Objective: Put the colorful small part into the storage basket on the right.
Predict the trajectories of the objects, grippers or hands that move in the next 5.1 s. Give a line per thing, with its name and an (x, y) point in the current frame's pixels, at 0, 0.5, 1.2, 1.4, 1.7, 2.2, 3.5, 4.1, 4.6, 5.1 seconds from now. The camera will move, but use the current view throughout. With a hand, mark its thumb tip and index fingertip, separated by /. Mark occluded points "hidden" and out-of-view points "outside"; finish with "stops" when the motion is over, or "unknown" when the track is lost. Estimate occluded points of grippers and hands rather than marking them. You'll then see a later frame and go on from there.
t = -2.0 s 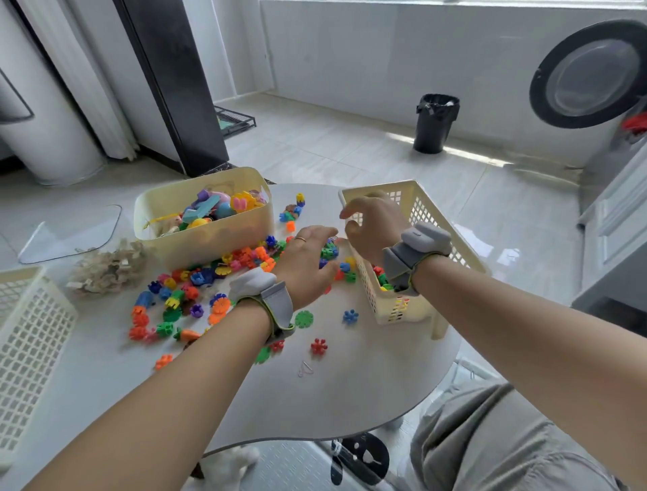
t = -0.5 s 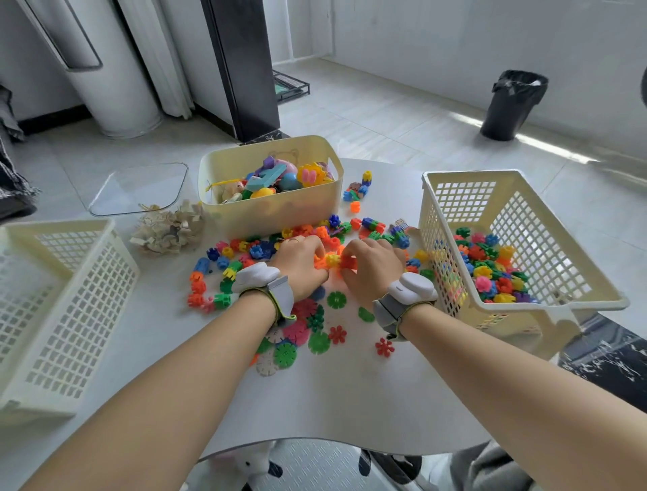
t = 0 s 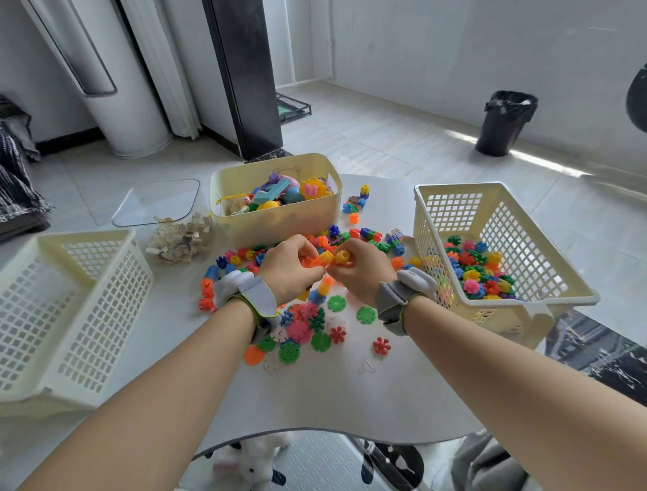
bunch of orange and yellow plastic blocks: (326, 259) (332, 251) (306, 259) (305, 262) (320, 285) (330, 286) hidden hidden hidden hidden
left hand: (325, 263)/(316, 257) (329, 257)/(318, 249) (310, 266)/(304, 257) (309, 269)/(304, 261) (317, 292)/(314, 280) (325, 285)/(323, 275) (374, 224)/(385, 220) (323, 233)/(333, 221) (330, 235)/(340, 227) (337, 250)/(338, 229)
right hand: (331, 262)/(333, 259) (337, 265)/(334, 250) (329, 313)/(347, 310) (339, 305)/(347, 305) (361, 295)/(371, 295) (364, 288)/(373, 290) (431, 219)/(420, 206) (350, 222)/(357, 198) (346, 195)/(345, 188) (346, 220)/(343, 221)

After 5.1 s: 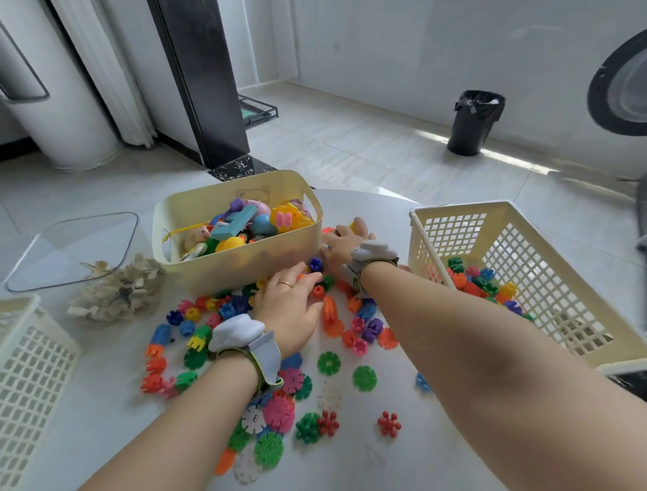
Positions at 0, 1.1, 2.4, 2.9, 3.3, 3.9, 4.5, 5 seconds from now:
small wooden clip: hidden hidden (321, 300) (332, 292) (283, 273) (72, 248) hidden hidden
bunch of red, orange and blue plastic blocks: (155, 370) (155, 370) (155, 370) (155, 370) (155, 370) hidden hidden (163, 381)
bunch of green, blue and yellow plastic blocks: hidden hidden (191, 353) (191, 353) (191, 353) (191, 353) (191, 353) (193, 371)
left hand: (320, 295)/(319, 266) (323, 345)/(310, 298) (310, 357)/(293, 311) (302, 365)/(287, 319) (265, 344)/(253, 298) (133, 340)/(147, 315) (137, 365)/(147, 323) (152, 388)/(158, 335)
right hand: (328, 250)/(324, 249) (318, 253)/(317, 230) (330, 300)/(328, 279) (345, 305)/(347, 302) (287, 277)/(285, 263) (83, 252)/(75, 238) (156, 289)/(143, 292) (185, 389)/(178, 355)

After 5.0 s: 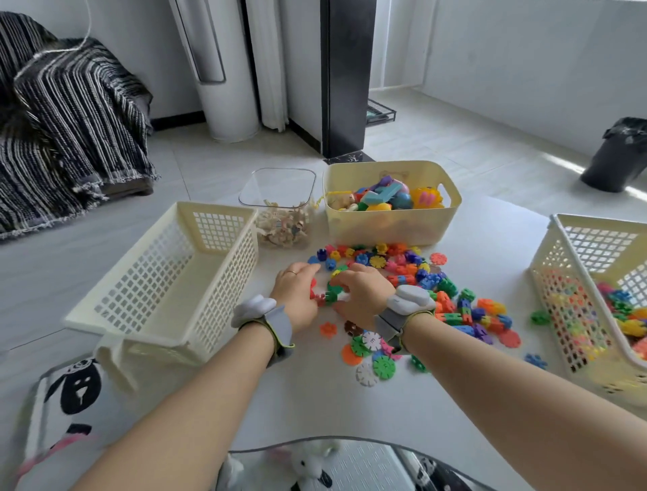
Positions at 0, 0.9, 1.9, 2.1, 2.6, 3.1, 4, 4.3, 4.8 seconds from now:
bunch of red, orange and blue plastic blocks: (315, 292) (317, 293) (321, 288) (309, 284) (314, 268) (326, 262) (631, 263) outside hidden
bunch of green, blue and yellow plastic blocks: (335, 293) (361, 296) (342, 271) (343, 268) (362, 259) (364, 262) (635, 265) (646, 321) hidden
left hand: (308, 294)/(316, 260) (312, 298)/(318, 276) (318, 292)/(325, 281) (309, 286)/(311, 278) (309, 275)/(306, 265) (305, 261)/(311, 250) (628, 268)/(627, 267) (642, 262)/(628, 290) (558, 263)/(575, 260)
right hand: (333, 300)/(327, 278) (356, 301)/(363, 296) (348, 281)/(337, 265) (342, 271)/(345, 267) (354, 264)/(360, 258) (361, 268)/(371, 275) (621, 264)/(623, 273) outside outside/(622, 264)

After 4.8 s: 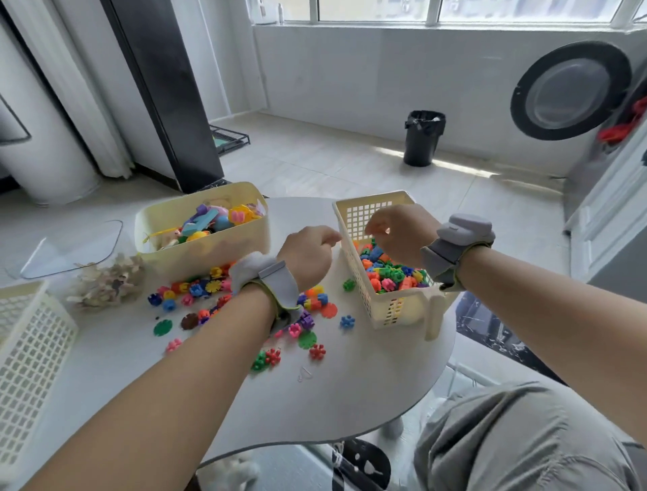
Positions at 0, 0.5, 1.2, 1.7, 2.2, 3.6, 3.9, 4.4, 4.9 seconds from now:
handful of multicolored plastic blocks: (276, 309) (276, 309) (278, 313) (268, 309) (269, 311) (274, 308) (270, 303) (260, 295) (260, 293)
left hand: (322, 242)/(338, 235) (260, 315)/(270, 280) (267, 331)/(273, 298) (256, 324)/(259, 299) (266, 322)/(273, 286) (257, 305)/(267, 290) (249, 298)/(264, 286) (241, 301)/(249, 285) (243, 305)/(243, 296)
right hand: (380, 226)/(362, 229) (294, 321)/(291, 289) (275, 328)/(283, 292) (257, 325)/(274, 296) (264, 322)/(274, 291) (266, 323)/(272, 296) (270, 317)/(273, 295) (278, 295)/(274, 295) (289, 280)/(277, 282)

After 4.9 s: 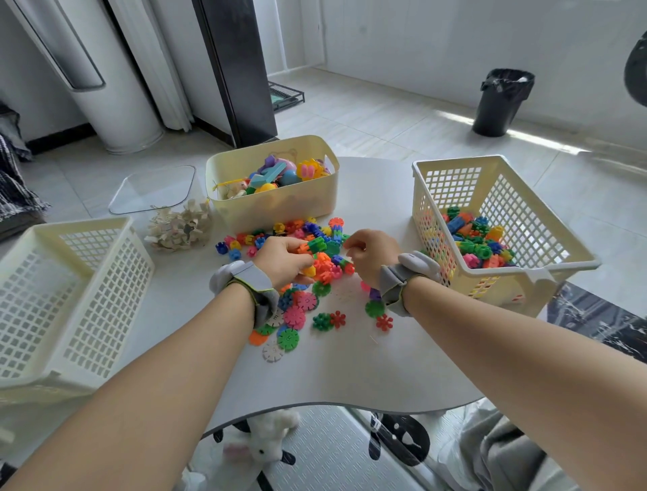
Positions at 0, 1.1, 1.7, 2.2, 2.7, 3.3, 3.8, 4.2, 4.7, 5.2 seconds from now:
handful of multicolored plastic blocks: (326, 253) (488, 215) (479, 230) (472, 243) hidden hidden hidden hidden hidden hidden
bunch of purple, pink and blue plastic blocks: hidden (395, 284) (395, 284) (379, 288) (374, 282) (371, 278) (395, 237) (481, 216) (483, 252) (483, 252)
left hand: (309, 264)/(308, 255) (492, 220)/(492, 211) (390, 226)/(406, 209) (368, 290)/(378, 260) (365, 281)/(383, 245) (366, 282)/(380, 269) (386, 238)/(408, 218) (469, 221)/(475, 188) (420, 213)/(444, 192) (329, 260)/(344, 239)
right hand: (358, 244)/(343, 244) (495, 205)/(483, 199) (424, 205)/(408, 195) (379, 299)/(386, 267) (372, 292)/(377, 265) (363, 291)/(368, 258) (382, 245)/(390, 209) (463, 227)/(468, 197) (468, 208)/(443, 195) (381, 271)/(385, 260)

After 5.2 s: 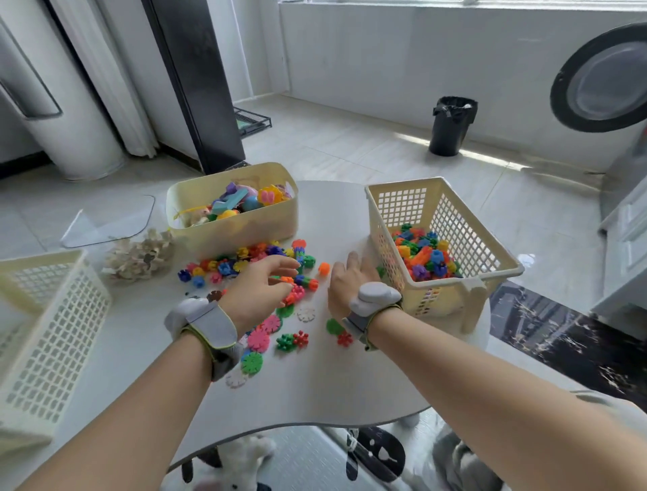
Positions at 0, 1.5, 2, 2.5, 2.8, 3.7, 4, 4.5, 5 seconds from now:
bunch of red, green and blue plastic blocks: (300, 284) (289, 283) (290, 280) (288, 272) (311, 243) (421, 264) stops
left hand: (287, 282)/(300, 261) (287, 296)/(286, 266) (289, 291)/(287, 275) (288, 278)/(286, 264) (313, 251)/(311, 239) (422, 247)/(422, 214) (375, 229)/(385, 214) (252, 289)/(263, 266) (262, 312)/(262, 301)
right hand: (339, 289)/(343, 278) (293, 292)/(287, 270) (294, 290)/(285, 274) (294, 283)/(282, 264) (315, 257)/(304, 235) (445, 249)/(425, 219) (417, 227)/(401, 210) (304, 273)/(285, 258) (276, 304)/(260, 287)

